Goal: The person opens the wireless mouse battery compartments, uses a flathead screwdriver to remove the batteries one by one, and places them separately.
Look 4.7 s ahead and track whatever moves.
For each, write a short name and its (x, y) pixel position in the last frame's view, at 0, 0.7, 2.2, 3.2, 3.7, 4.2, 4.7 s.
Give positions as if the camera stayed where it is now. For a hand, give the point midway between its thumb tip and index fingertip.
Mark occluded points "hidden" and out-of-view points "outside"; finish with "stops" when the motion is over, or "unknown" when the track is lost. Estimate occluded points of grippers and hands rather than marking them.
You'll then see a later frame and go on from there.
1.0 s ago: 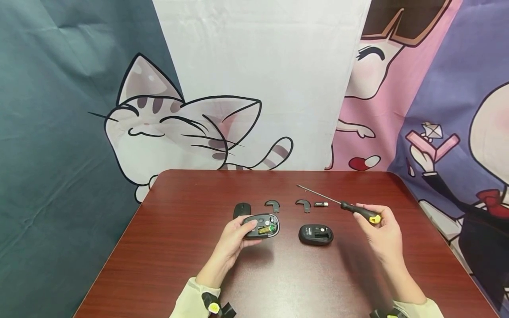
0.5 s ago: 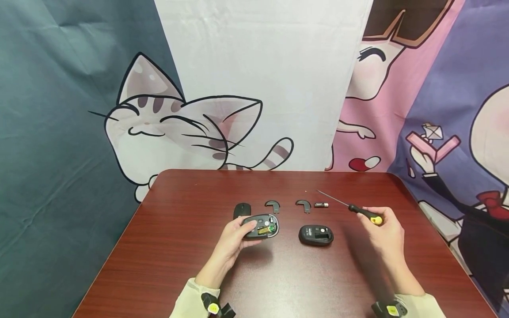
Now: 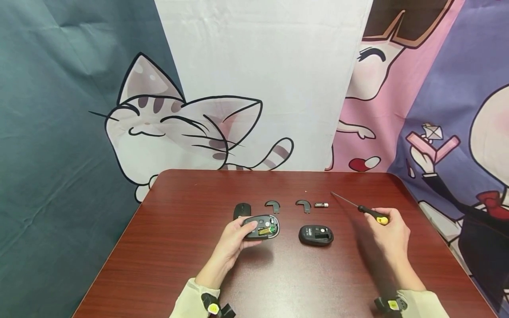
screwdriver with black and yellow handle: (361, 208) (358, 221) (351, 227) stops
black wireless mouse: (261, 227) (261, 228) (264, 230) (269, 232) (272, 233) (274, 234) (275, 235)
gold and green battery: (266, 231) (268, 232) (271, 234) (275, 236) (279, 237) stops
left hand: (257, 224) (258, 224) (261, 226) (266, 227) (269, 229) stops
right hand: (372, 213) (365, 229) (357, 238) (337, 224) (312, 232) (297, 241) (290, 243)

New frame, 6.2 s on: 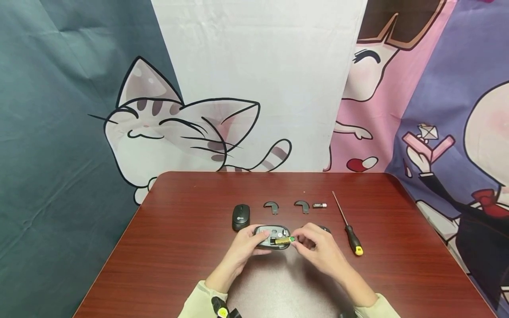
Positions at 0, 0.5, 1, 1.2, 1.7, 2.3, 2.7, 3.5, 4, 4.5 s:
gold and green battery: (285, 239) (293, 227) (294, 214) (293, 211) (290, 208) stops
right hand: (292, 243) (301, 230) (301, 217) (299, 213) (296, 210) stops

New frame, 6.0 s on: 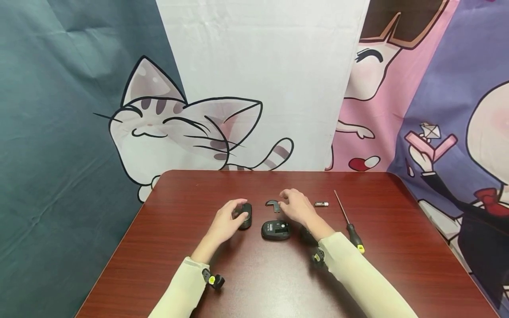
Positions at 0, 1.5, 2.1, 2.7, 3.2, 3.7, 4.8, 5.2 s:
black wireless mouse: (244, 216) (243, 216) (243, 215) (242, 216) (243, 216) (243, 212) (251, 220) (257, 226)
left hand: (246, 208) (238, 217) (239, 218) (240, 218) (240, 216) (239, 211) (248, 216) (256, 224)
right hand: (279, 201) (247, 218) (246, 219) (245, 218) (246, 217) (245, 212) (252, 217) (259, 221)

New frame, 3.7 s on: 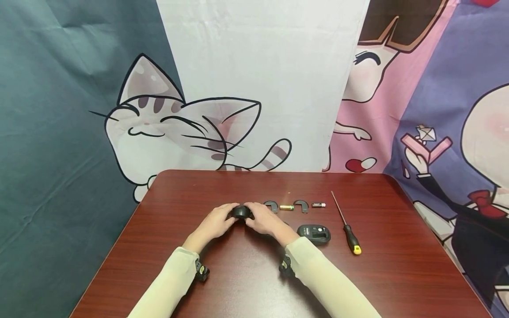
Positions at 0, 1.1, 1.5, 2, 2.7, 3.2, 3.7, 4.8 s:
black wireless mouse: (241, 213) (249, 220) (255, 227) (265, 235) (272, 252) (275, 257) (276, 256) (275, 252)
black hook-shaped battery cover: hidden (252, 210) (258, 214) (269, 222) (276, 237) (279, 242) (279, 239) (278, 237)
left hand: (237, 212) (246, 217) (254, 225) (263, 232) (268, 235) (270, 239) (270, 239) (272, 244)
right hand: (243, 213) (250, 218) (257, 222) (268, 229) (274, 243) (276, 249) (278, 247) (282, 237)

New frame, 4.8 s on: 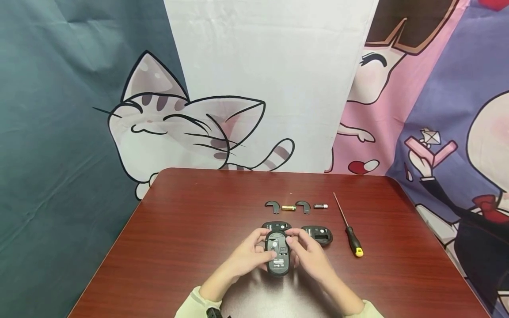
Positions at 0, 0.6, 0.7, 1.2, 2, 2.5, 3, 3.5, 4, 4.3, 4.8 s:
black wireless mouse: (278, 253) (278, 254) (278, 253) (276, 252) (274, 253) (272, 253) (270, 252) (268, 251) (263, 251) (260, 250) (254, 248)
black hook-shaped battery cover: (281, 238) (281, 239) (281, 239) (280, 237) (279, 236) (277, 234) (274, 229) (268, 219) (259, 201) (254, 193) (251, 193)
left hand: (275, 245) (274, 246) (274, 247) (274, 246) (271, 246) (268, 245) (267, 244) (265, 245) (260, 245) (257, 245) (251, 241)
right hand: (285, 238) (283, 239) (283, 239) (283, 240) (280, 245) (279, 244) (275, 240) (269, 228) (261, 208) (255, 200) (251, 199)

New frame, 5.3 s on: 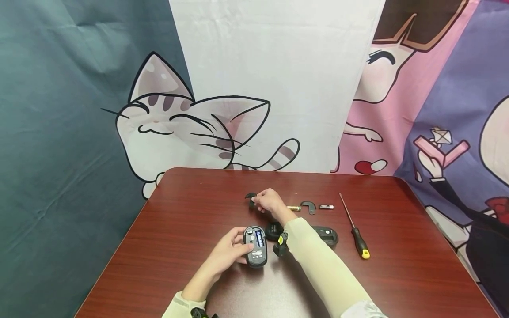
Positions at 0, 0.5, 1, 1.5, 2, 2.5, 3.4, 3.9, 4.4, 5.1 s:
left hand: (252, 240) (249, 240) (249, 240) (249, 240) (250, 236) (249, 236) (249, 233) stops
right hand: (252, 202) (251, 207) (253, 206) (254, 205) (255, 193) (264, 194) (297, 197) (314, 201) (330, 207) (346, 215)

